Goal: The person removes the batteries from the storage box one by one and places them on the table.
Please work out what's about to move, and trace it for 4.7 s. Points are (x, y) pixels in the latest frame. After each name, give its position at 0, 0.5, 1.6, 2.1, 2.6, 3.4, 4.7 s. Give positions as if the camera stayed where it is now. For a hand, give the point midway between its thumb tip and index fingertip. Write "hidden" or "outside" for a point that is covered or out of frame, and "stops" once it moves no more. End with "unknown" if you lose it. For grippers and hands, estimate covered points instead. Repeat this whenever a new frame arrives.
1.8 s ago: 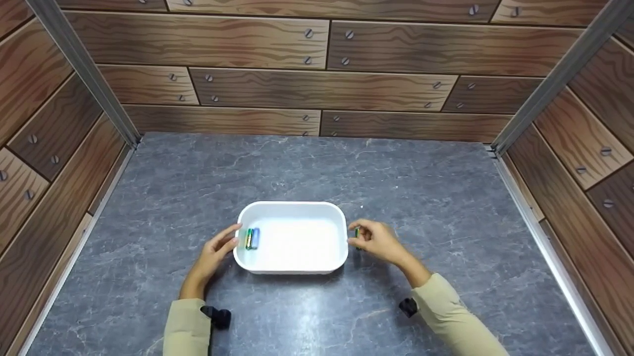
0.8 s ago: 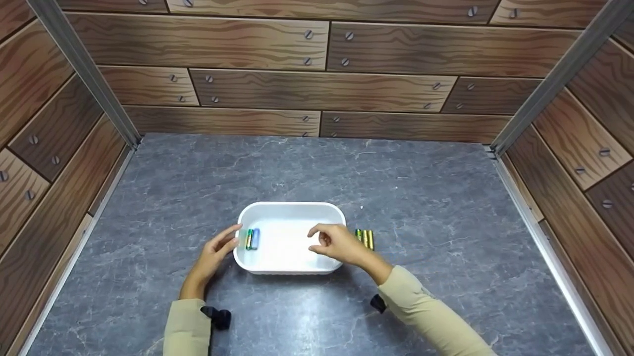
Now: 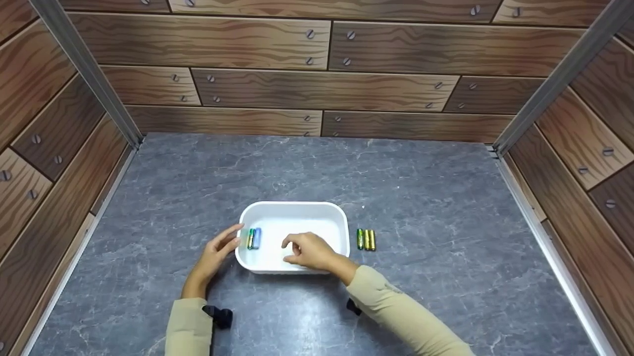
light blue battery: (258, 238) (258, 238) (258, 238) (257, 238) (258, 238) (264, 233) (294, 234)
right hand: (293, 256) (281, 250) (268, 241) (268, 244) (270, 242) (274, 238) (302, 240)

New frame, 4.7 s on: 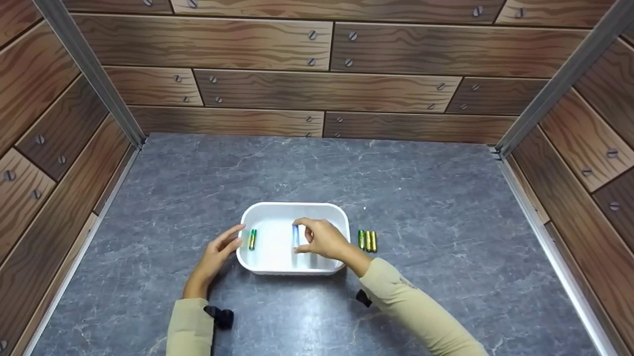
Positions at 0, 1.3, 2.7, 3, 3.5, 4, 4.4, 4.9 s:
light blue battery: (295, 235) (338, 236) (375, 242) (381, 244) (381, 241) (379, 241) (390, 242) (390, 242)
right hand: (303, 241) (343, 241) (380, 247) (386, 248) (387, 245) (385, 245) (381, 241) (365, 239)

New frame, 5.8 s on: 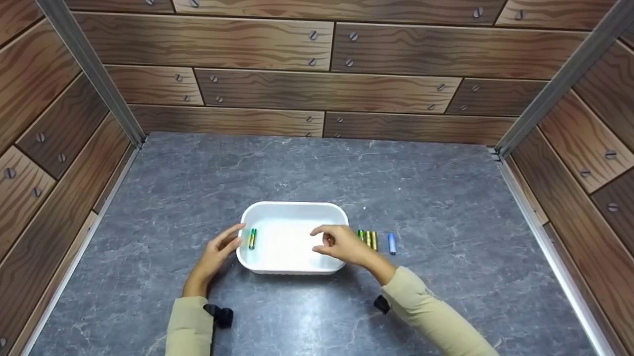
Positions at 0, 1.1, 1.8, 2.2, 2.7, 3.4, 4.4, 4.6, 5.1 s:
green and gold battery: (253, 238) (253, 238) (253, 238) (253, 238) (253, 240) (260, 237) (298, 234) (308, 232) (334, 232)
right hand: (321, 245) (280, 246) (266, 241) (265, 241) (266, 246) (270, 242) (307, 239) (316, 237) (341, 236)

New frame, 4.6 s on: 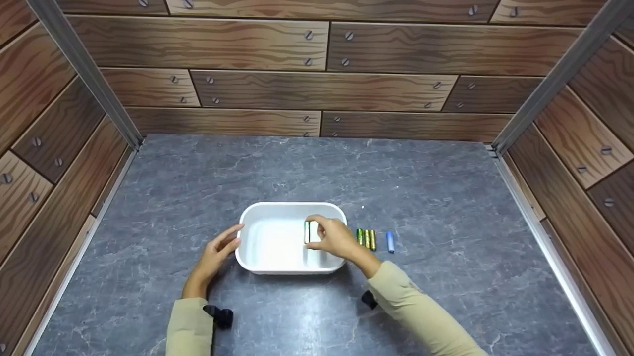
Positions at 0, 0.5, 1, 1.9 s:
green and gold battery: (307, 232) (333, 231) (351, 233) (374, 237)
right hand: (315, 237) (340, 236) (357, 238) (379, 241)

